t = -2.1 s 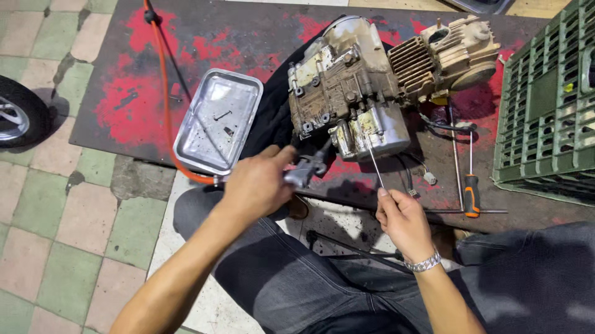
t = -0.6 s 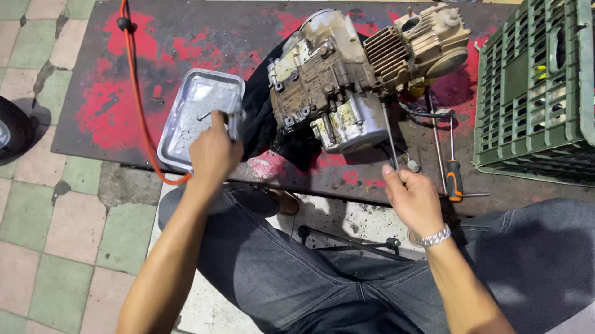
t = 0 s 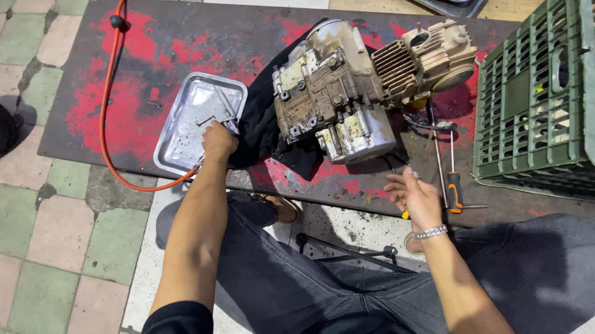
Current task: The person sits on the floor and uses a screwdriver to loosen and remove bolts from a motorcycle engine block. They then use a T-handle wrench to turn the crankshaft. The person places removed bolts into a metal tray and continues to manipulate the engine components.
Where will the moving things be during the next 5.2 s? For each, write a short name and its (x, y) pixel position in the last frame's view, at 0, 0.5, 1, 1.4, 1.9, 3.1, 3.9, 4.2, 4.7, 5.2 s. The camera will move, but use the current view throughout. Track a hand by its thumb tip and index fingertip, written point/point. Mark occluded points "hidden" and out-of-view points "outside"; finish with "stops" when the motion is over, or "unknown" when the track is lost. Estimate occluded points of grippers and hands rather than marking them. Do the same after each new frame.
silver air blow gun with orange hose: (228, 130) (230, 144) stops
yellow-handled screwdriver: (413, 197) (410, 186) (407, 184) (406, 184) (410, 185) (389, 157) (431, 112) (413, 56) (442, 173) (433, 138)
motorcycle engine block: (353, 93) (353, 93) (353, 93) (353, 93) (353, 93) (348, 100) (356, 120) (352, 111) (360, 110) (354, 115)
black cloth: (262, 125) (262, 125) (262, 125) (278, 129) (267, 129) (275, 144) (273, 129) (270, 144) (287, 152) (309, 172)
rectangular metal tray: (200, 124) (200, 124) (200, 124) (200, 124) (200, 124) (200, 124) (200, 124) (200, 124) (200, 124) (217, 132)
left hand: (230, 139)/(216, 128) (256, 110)/(235, 84) (376, 112)/(363, 73) (275, 107)/(257, 99) (262, 106)/(247, 103) (274, 79)/(277, 82) (300, 170)/(290, 164) (370, 188)/(331, 182) (281, 119)/(287, 118) (306, 168)/(315, 163)
right hand: (407, 169)/(389, 180) (407, 173)/(385, 178) (403, 175)/(382, 179) (404, 171)/(385, 172) (405, 176)/(387, 175) (367, 163)/(366, 176) (416, 116)/(419, 132) (398, 57)/(414, 79) (430, 172)/(436, 165) (429, 131)/(427, 137)

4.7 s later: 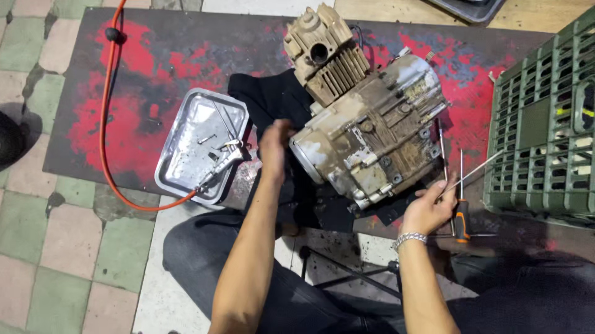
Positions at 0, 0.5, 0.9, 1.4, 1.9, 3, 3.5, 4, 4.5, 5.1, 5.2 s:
yellow-handled screwdriver: (456, 185) (447, 143) (441, 81) (368, 204) (424, 215) (371, 202) (367, 195) (369, 183) (378, 190) (386, 216) (386, 209)
motorcycle engine block: (363, 116) (356, 121) (356, 104) (362, 107) stops
black cloth: (284, 162) (304, 187) (350, 195) (320, 180) stops
rectangular metal tray: (202, 147) (204, 147) (197, 167) (189, 156) stops
left hand: (277, 125)/(285, 123) (304, 179)/(315, 172) (330, 170)/(328, 164) (228, 190)/(236, 190) (259, 165)/(263, 165) (381, 181)/(387, 171) (376, 168)/(383, 177) (378, 159)/(388, 161) (382, 163)/(387, 169) (393, 191)/(395, 202) (393, 188)/(393, 200)
right hand: (441, 183)/(449, 174) (443, 135)/(441, 141) (434, 83)/(437, 83) (363, 212)/(360, 196) (419, 241)/(428, 214) (368, 211)/(376, 183) (366, 200)/(376, 177) (368, 189)/(373, 167) (379, 200)/(382, 176) (389, 227)/(388, 206) (389, 223)/(390, 201)

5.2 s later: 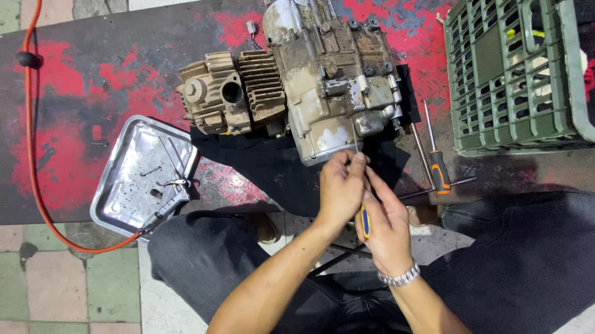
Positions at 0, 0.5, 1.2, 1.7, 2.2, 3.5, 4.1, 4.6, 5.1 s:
yellow-handled screwdriver: (360, 181) (355, 178) (370, 162) (360, 155) (362, 154) (350, 139) (342, 144) (338, 153) (353, 156)
left hand: (361, 158)/(364, 169) (354, 155)/(361, 162) (369, 137)/(379, 146) (359, 128)/(367, 140) (367, 122)/(373, 136) (349, 122)/(348, 134) (343, 129)/(341, 138) (335, 137)/(333, 147) (349, 142)/(354, 152)
right hand: (365, 194)/(362, 172) (357, 193)/(354, 166) (371, 175)/(369, 153) (363, 168)/(363, 142) (362, 156)/(367, 132) (357, 161)/(354, 137) (345, 172)/(345, 146) (346, 175)/(344, 148) (361, 174)/(357, 152)

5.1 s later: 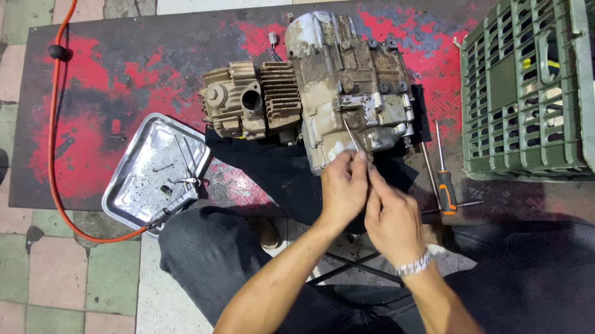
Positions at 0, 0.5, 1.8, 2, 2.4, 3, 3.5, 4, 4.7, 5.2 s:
yellow-handled screwdriver: (365, 165) (380, 182) (382, 187) (381, 185) (375, 184) (271, 169) (237, 163) (264, 162) (283, 186) (309, 168)
left hand: (362, 151)/(365, 161) (379, 167)/(377, 178) (382, 172)/(380, 182) (377, 169)/(377, 180) (373, 165)/(373, 173) (265, 143)/(277, 153) (251, 130)/(255, 142) (267, 122)/(274, 136) (276, 147)/(286, 152) (306, 150)/(309, 156)
right hand: (372, 184)/(369, 161) (381, 201)/(383, 177) (384, 206)/(382, 182) (384, 204)/(383, 182) (377, 199)/(375, 175) (271, 193)/(268, 159) (212, 181)/(247, 146) (246, 188)/(267, 145) (274, 193)/(274, 165) (311, 180)/(308, 159)

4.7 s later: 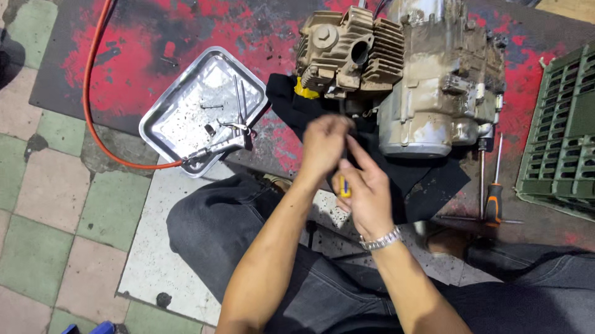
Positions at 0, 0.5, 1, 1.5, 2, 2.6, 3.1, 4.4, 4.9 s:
yellow-handled screwdriver: (345, 162) (375, 153) (370, 149) (362, 146) (356, 147) (353, 146) (382, 138) (468, 166) (490, 130)
left hand: (348, 123)/(353, 131) (379, 134)/(375, 141) (377, 128)/(372, 133) (369, 124)/(363, 127) (359, 132)/(356, 140) (356, 134)/(357, 140) (388, 132)/(387, 135) (457, 150)/(449, 158) (445, 145)/(438, 149)
right hand: (343, 166)/(344, 139) (376, 164)/(375, 144) (369, 162)/(368, 144) (363, 164)/(361, 149) (358, 167)/(353, 148) (366, 168)/(356, 148) (384, 166)/(380, 148) (466, 176)/(473, 159) (498, 141)/(501, 128)

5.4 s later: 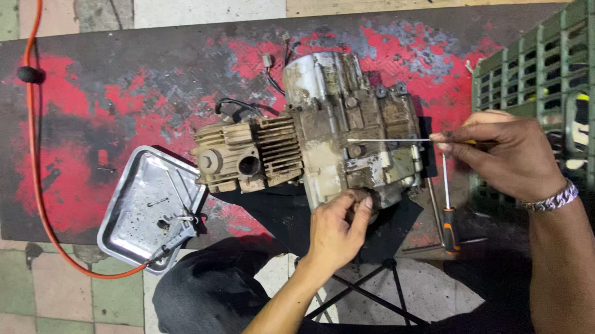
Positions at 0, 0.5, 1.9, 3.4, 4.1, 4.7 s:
yellow-handled screwdriver: (423, 140) (419, 137) (405, 140) (427, 164) (431, 163) (419, 194)
left hand: (369, 199)/(365, 202) (369, 198)/(366, 199) (365, 195)/(362, 196) (356, 191)/(353, 192) (354, 188)/(351, 191) (356, 189)/(348, 195)
right hand: (443, 148)/(440, 141) (442, 140)/(437, 133) (421, 147)/(419, 138) (426, 168)/(422, 154) (434, 172)/(433, 164) (422, 207)/(426, 199)

